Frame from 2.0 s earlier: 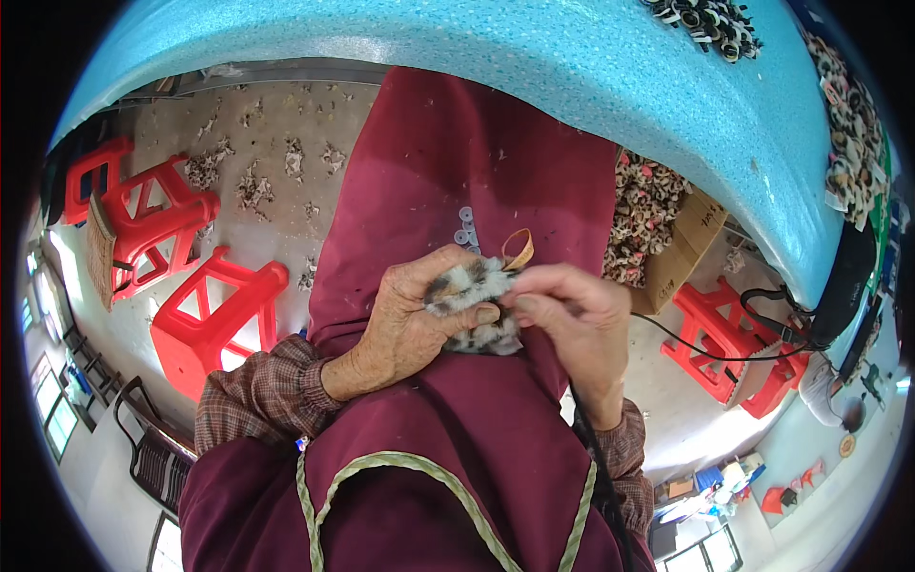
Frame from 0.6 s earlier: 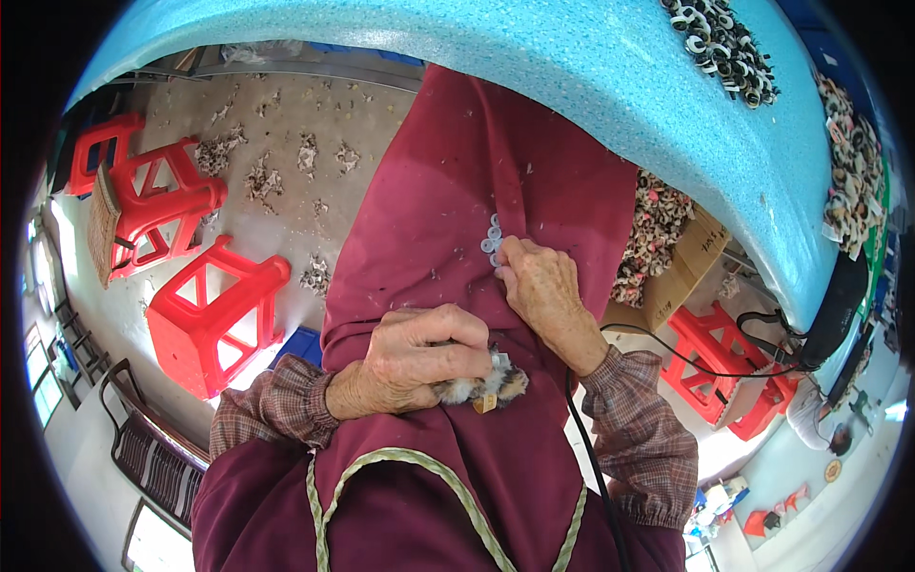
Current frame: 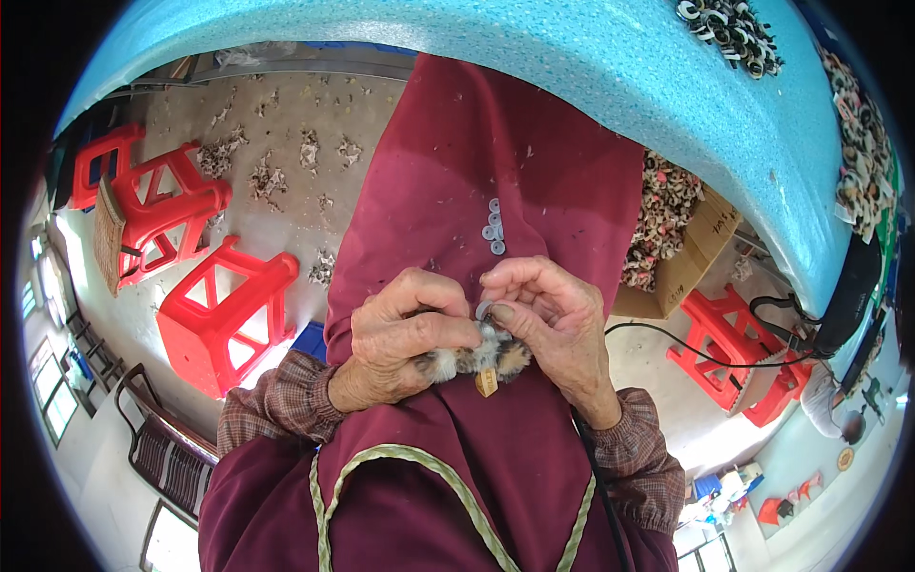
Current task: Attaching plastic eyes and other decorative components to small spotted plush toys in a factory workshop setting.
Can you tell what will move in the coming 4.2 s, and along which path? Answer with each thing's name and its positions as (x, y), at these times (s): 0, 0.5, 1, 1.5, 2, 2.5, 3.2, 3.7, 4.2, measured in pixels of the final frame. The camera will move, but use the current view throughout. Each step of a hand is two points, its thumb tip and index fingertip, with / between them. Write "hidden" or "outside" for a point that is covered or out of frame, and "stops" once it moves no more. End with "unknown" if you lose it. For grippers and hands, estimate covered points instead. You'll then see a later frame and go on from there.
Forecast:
spotted plush toy: (475, 352) (471, 315) (455, 276) (488, 273) (473, 261) (494, 275) (495, 295) (490, 292) (484, 283)
translucent plastic washer: (483, 310) (490, 288) hidden hidden hidden hidden hidden hidden hidden
left hand: (469, 353)/(476, 336) (483, 305)/(483, 273) (457, 267)/(464, 250) (460, 266)/(469, 260) (458, 281)/(470, 266) (491, 241)/(485, 213) (505, 302)/(511, 261) (504, 293)/(503, 261) (494, 278)/(500, 242)
right hand: (490, 307)/(488, 278) (498, 294)/(506, 267) (496, 290)/(491, 262) (480, 297)/(496, 274) (479, 287)/(489, 266) (553, 241)/(533, 228) (517, 254)/(528, 228) (558, 245)/(543, 236) (571, 265)/(571, 245)

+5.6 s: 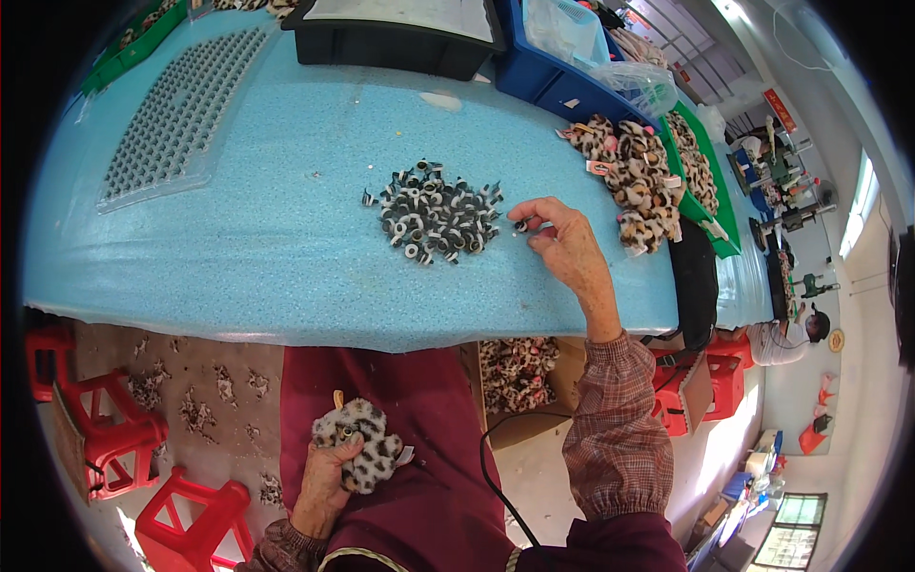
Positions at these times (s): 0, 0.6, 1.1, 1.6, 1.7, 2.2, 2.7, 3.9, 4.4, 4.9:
spotted plush toy: (360, 445) (357, 448) (373, 441) (384, 449) (384, 449) (385, 447) (390, 448) (386, 523) stops
black and white plastic eye: (520, 227) (520, 224) (471, 401) (416, 446) (417, 444) (413, 447) (413, 452) hidden hidden hidden
left hand: (357, 436)/(357, 420) (356, 438)/(356, 421) (373, 434)/(374, 418) (391, 451)/(382, 425) (392, 451)/(383, 425) (409, 461)/(392, 432) (412, 459)/(396, 433) (404, 514)/(384, 501) (395, 529)/(379, 517) (390, 521)/(393, 513)
right hand: (530, 240)/(516, 217) (517, 228)/(523, 219) (473, 407)/(477, 383) (421, 448)/(422, 416) (422, 446)/(422, 416) (416, 445)/(416, 423) (418, 452)/(418, 445) (410, 517)/(418, 512) (407, 525)/(407, 522) (417, 523)/(407, 519)

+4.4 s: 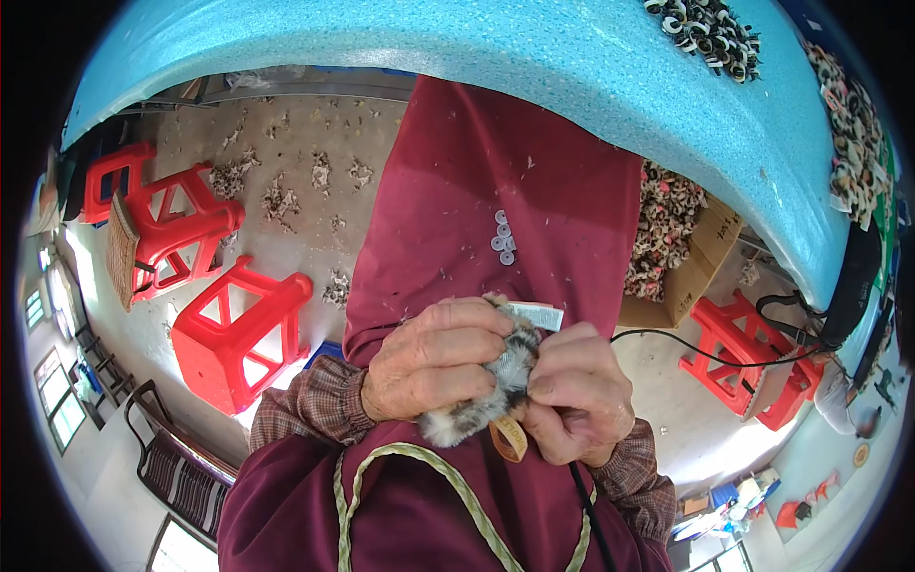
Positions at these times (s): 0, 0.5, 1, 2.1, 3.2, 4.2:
spotted plush toy: (486, 379) (484, 373) (485, 360) (494, 389) (500, 388) (506, 389)
left hand: (488, 391)/(484, 372) (485, 376)/(504, 371) (478, 374)/(493, 365) (499, 403)/(499, 379) (493, 396)/(502, 385) (499, 400)/(508, 382)
right hand: (512, 394)/(523, 394) (522, 393)/(519, 386) (524, 387)/(521, 382) (525, 387)/(535, 383) (530, 387)/(539, 371) (541, 381)/(557, 381)

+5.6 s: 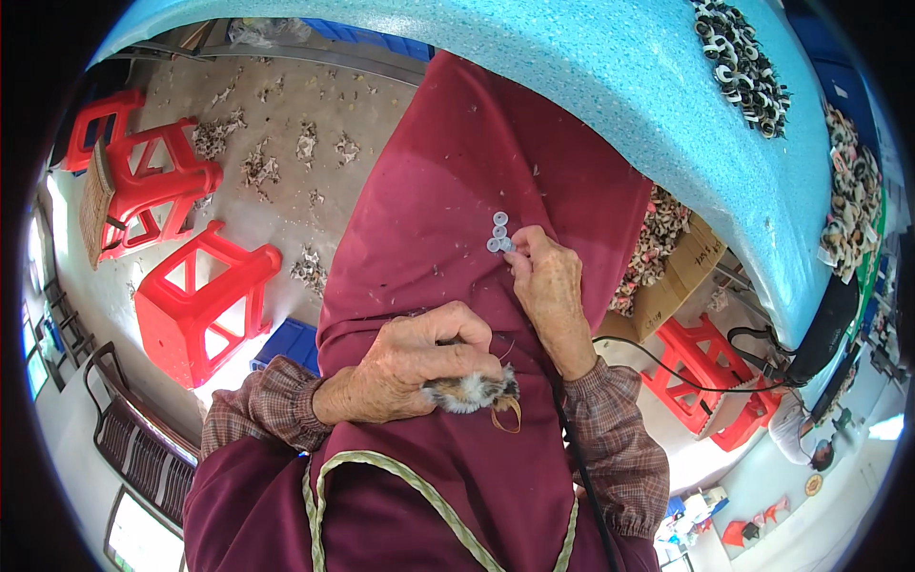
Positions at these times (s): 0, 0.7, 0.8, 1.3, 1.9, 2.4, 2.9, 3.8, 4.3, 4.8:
spotted plush toy: (472, 386) (460, 386) (461, 386) (456, 375) (464, 355) (460, 360) (470, 339) (488, 332) (496, 364) (511, 328)
translucent plastic washer: (512, 255) (501, 340) (503, 342) (504, 342) (512, 332) hidden hidden hidden hidden hidden
left hand: (474, 392)/(497, 371) (470, 393)/(491, 371) (470, 393)/(490, 371) (470, 381)/(487, 359) (469, 342)/(500, 315) (469, 359)/(487, 326) (476, 342)/(480, 312) (481, 307)/(503, 301) (474, 306)/(514, 324) (501, 285)/(525, 304)
right hand: (509, 252)/(520, 240) (500, 348)/(500, 323) (501, 349)/(501, 325) (497, 354)/(492, 336) (498, 338)/(502, 327) (481, 373)/(496, 340) (487, 352)/(503, 330) (608, 272)/(628, 262) (629, 259)/(638, 246) (558, 313)/(561, 284)

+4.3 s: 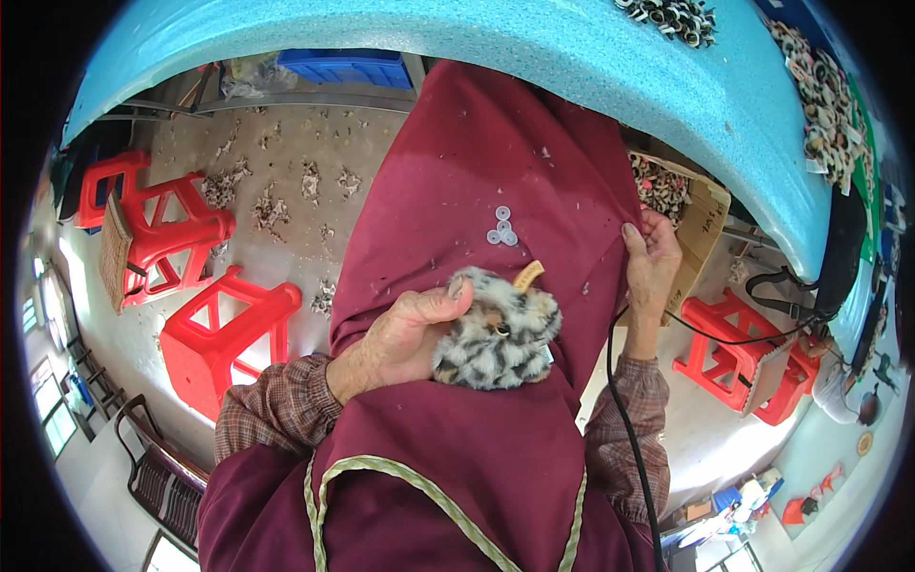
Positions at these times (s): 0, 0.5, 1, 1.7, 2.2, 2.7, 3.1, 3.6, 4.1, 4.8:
spotted plush toy: (495, 332) (506, 297) (513, 305) (499, 301) (501, 307) (485, 302) (425, 291) (437, 282) (440, 281) (453, 270)
black and white plastic eye: hidden hidden hidden hidden hidden hidden hidden (689, 55) (696, 66) (732, 119)
left hand: (461, 273)/(508, 292) (487, 253)/(518, 273) (494, 279)/(522, 278) (490, 261)/(514, 278) (494, 285)/(515, 290) (477, 280)/(497, 279) (420, 282)/(440, 265) (426, 262)/(445, 254) (432, 261)/(449, 252) (446, 255)/(462, 244)
right hand: (623, 224)/(629, 209) (552, 276)/(549, 248) (536, 257)/(536, 248) (526, 262)/(519, 253) (532, 260)/(530, 253) (531, 262)/(534, 252) (541, 187)/(537, 183) (689, 70)/(697, 54) (693, 80)/(697, 50) (746, 129)/(730, 109)

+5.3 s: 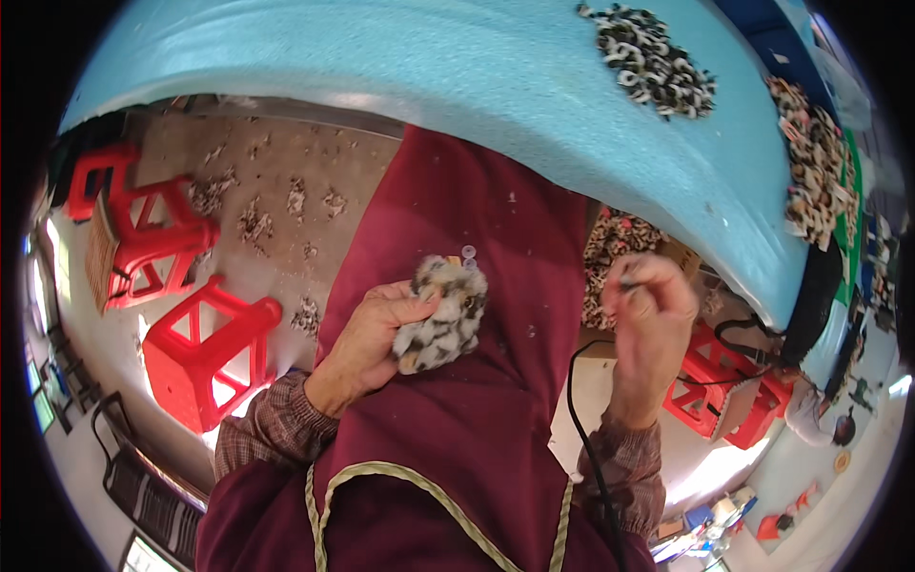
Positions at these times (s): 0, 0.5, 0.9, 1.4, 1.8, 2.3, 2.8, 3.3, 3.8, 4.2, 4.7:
spotted plush toy: (442, 315) (447, 324) (452, 328) (467, 346) (467, 350) (444, 385) (434, 397) (446, 397) (442, 404) (441, 405) (433, 380)
black and white plastic eye: (628, 285) (482, 333) (475, 336) hidden hidden hidden hidden hidden hidden hidden hidden
translucent plastic washer: (469, 252) (469, 252) (469, 252) (469, 252) (469, 252) (469, 252) (471, 255) (472, 258) (433, 365) (431, 374) hidden
left hand: (434, 292)/(456, 288) (442, 305)/(460, 296) (448, 326)/(462, 312) (463, 367)/(462, 335) (452, 368)/(464, 340) (424, 376)/(433, 358) (410, 396)/(421, 386) (420, 410)/(425, 393) (420, 401)/(430, 388) (413, 396)/(425, 381) (399, 370)/(413, 353)
right hand: (624, 288)/(627, 270) (481, 340)/(483, 318) (475, 344)/(476, 325) (477, 350)/(477, 344) (492, 353)/(483, 349) (460, 396)/(464, 376) (461, 263)/(450, 255) (482, 254)/(475, 250) (438, 365)/(429, 353) (441, 371)/(433, 362) (441, 356)/(430, 348)

